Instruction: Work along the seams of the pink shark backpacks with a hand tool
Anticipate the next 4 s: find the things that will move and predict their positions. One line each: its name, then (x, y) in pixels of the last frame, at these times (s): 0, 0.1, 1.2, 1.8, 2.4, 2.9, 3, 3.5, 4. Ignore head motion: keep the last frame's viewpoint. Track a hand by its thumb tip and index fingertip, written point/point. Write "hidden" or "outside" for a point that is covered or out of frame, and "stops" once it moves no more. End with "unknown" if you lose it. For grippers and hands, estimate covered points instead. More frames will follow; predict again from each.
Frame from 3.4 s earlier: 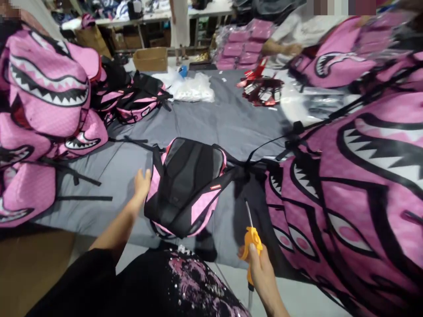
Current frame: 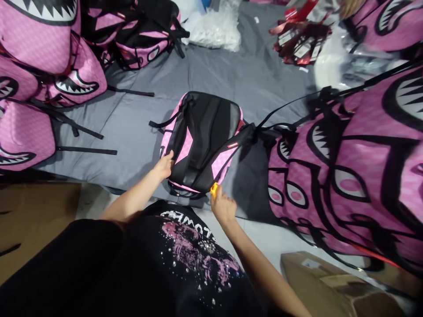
orange air blow gun: (215, 189) (214, 189) (204, 227) (195, 198) (204, 204) (204, 206) (205, 206) (205, 187) hidden
pink shark backpack: (202, 144) (203, 144) hidden (211, 133) (215, 129) (215, 123) stops
right hand: (212, 195)/(220, 187) (213, 196)/(219, 187) (202, 237)/(204, 223) (193, 206)/(198, 200) (199, 209)/(204, 202) (201, 209)/(205, 203) (201, 209)/(205, 202) (202, 193)/(207, 186) unknown

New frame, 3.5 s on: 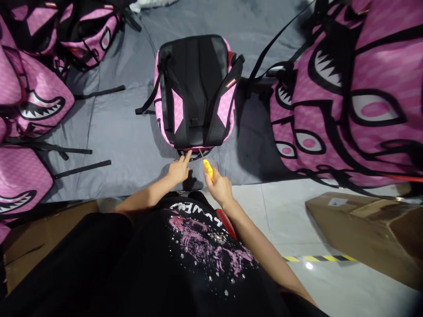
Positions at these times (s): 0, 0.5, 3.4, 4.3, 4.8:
orange air blow gun: (208, 168) hidden (216, 169) (229, 186) (224, 169)
pink shark backpack: (195, 95) (196, 96) (206, 133) (184, 134) (193, 129)
left hand: (188, 169)/(190, 152) (191, 160)/(193, 153) (205, 121)/(204, 128) (179, 125)/(182, 128) (193, 126)/(194, 131)

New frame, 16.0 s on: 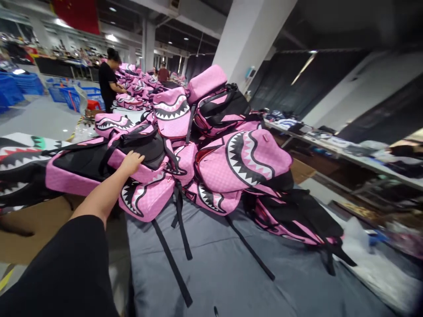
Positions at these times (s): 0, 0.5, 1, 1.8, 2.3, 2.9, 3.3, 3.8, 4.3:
pink shark backpack: (140, 151) (200, 217) outside outside outside outside outside outside outside
left hand: (139, 167)/(145, 159) (243, 233)/(235, 218) outside/(251, 273) outside outside outside outside outside outside

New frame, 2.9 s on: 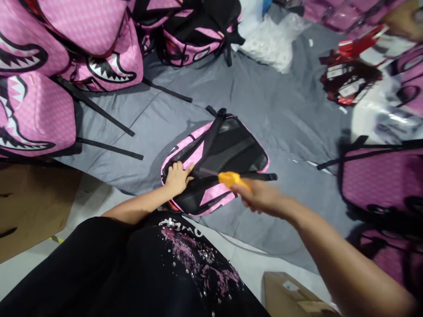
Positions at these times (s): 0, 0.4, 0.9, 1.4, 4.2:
orange air blow gun: (231, 180) (308, 207) (297, 209) (213, 238) (216, 238)
pink shark backpack: (215, 165) (216, 164) (223, 166) (222, 168) (282, 171)
left hand: (193, 177)/(194, 162) (212, 206)/(217, 190) (214, 199)/(219, 186) (179, 158)/(181, 162) (252, 199)/(253, 169)
right hand: (239, 175)/(243, 184) (287, 216)/(295, 232) (276, 221)/(281, 234) (211, 244)/(217, 246) (206, 243)/(211, 233)

